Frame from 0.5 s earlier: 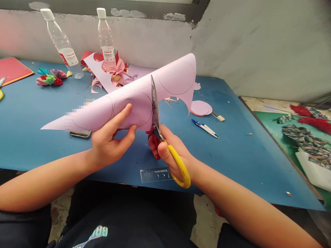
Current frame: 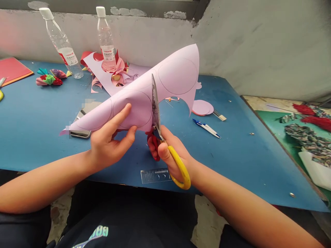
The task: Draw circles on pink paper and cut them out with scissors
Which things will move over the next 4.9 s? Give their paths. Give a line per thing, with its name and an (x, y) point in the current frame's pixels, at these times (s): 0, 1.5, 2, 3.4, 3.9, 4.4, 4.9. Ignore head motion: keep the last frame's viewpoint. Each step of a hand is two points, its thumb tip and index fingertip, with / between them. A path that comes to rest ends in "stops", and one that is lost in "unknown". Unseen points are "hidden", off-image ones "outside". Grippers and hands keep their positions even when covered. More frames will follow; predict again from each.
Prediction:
pink paper sheet with drawn circles: (146, 92) (150, 86) (150, 86) (149, 84) stops
left hand: (131, 128)/(130, 104) (135, 130)/(129, 100) (134, 131)/(128, 100) (133, 132)/(121, 98) (130, 130)/(119, 98) (132, 131)/(118, 98) unknown

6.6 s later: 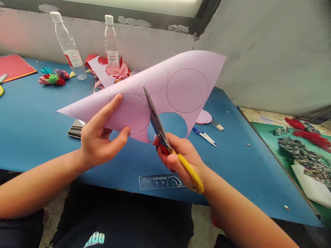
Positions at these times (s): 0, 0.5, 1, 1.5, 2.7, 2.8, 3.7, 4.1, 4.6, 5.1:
pink paper sheet with drawn circles: (153, 91) (152, 91) (150, 91) (130, 84) (152, 98) (152, 99) (149, 103) (145, 99) (139, 101) (81, 70)
left hand: (130, 135)/(117, 99) (131, 140)/(116, 99) (129, 138)/(113, 97) (124, 133)/(112, 96) (128, 135)/(116, 95) (128, 136)/(116, 94) (127, 138)/(116, 92) (123, 136)/(114, 92) (121, 135)/(113, 94) (120, 128)/(111, 93)
right hand: (164, 157)/(153, 149) (165, 156)/(153, 150) (166, 155)/(153, 150) (168, 154)/(149, 148) (166, 156)/(152, 149) (165, 156)/(152, 149) (167, 159)/(154, 149) (170, 159)/(155, 150) (168, 157)/(153, 149) (173, 149)/(149, 150)

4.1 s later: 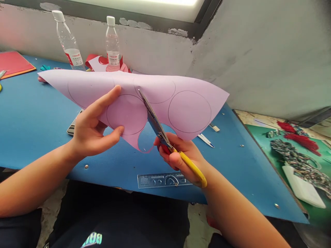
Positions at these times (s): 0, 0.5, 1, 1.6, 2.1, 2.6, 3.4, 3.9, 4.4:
pink paper sheet with drawn circles: (145, 98) (139, 99) (84, 69) (120, 72) (139, 81) (144, 90) (148, 98) (144, 96) (139, 93)
left hand: (123, 134)/(116, 91) (121, 133)/(115, 92) (119, 127)/(113, 91) (120, 129)/(114, 84) (122, 137)/(119, 87) (122, 138)/(120, 88) (124, 139)/(122, 88) (122, 140)/(119, 88) (121, 138)/(120, 88)
right hand: (168, 156)/(154, 148) (166, 154)/(151, 147) (171, 147)/(148, 148) (171, 151)/(150, 147) (170, 159)/(148, 149) (171, 159)/(148, 150) (172, 160)/(150, 151) (171, 160)/(150, 152) (168, 159)/(150, 152)

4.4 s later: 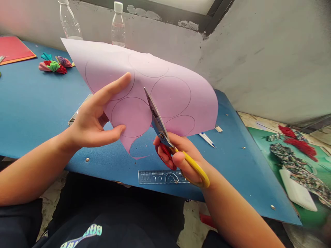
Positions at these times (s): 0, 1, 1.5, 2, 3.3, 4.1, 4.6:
pink paper sheet with drawn circles: (148, 85) (147, 87) (147, 92) (154, 102) (155, 100) (155, 103) (152, 98)
left hand: (124, 133)/(129, 77) (124, 132)/(130, 77) (124, 132)/(129, 74) (123, 131)/(133, 86) (121, 131)/(132, 84) (126, 137)/(135, 87) (125, 138)/(135, 87)

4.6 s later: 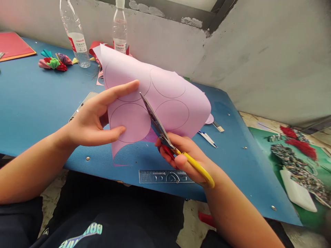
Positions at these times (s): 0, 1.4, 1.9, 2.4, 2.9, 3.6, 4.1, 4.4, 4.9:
pink paper sheet with drawn circles: (154, 96) (147, 99) (149, 96) (149, 98) (152, 98) (157, 101) (158, 104) (159, 102) (159, 105)
left hand: (126, 137)/(137, 85) (124, 133)/(133, 84) (125, 135)/(137, 88) (125, 134)/(137, 89) (126, 135)/(137, 90) (124, 134)/(140, 94) (125, 138)/(143, 95) (125, 139)/(140, 96) (120, 139)/(140, 97)

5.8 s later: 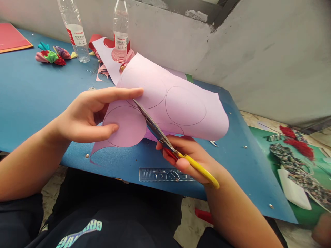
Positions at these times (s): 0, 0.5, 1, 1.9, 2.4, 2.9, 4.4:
pink paper sheet with drawn circles: (162, 103) (167, 98) (165, 100) (172, 101) (188, 91) (198, 87) (206, 93)
left hand: (118, 135)/(145, 95) (127, 131)/(137, 88) (133, 132)/(144, 95) (132, 134)/(145, 98) (129, 134)/(145, 97) (130, 134)/(138, 97) (133, 136)/(144, 99)

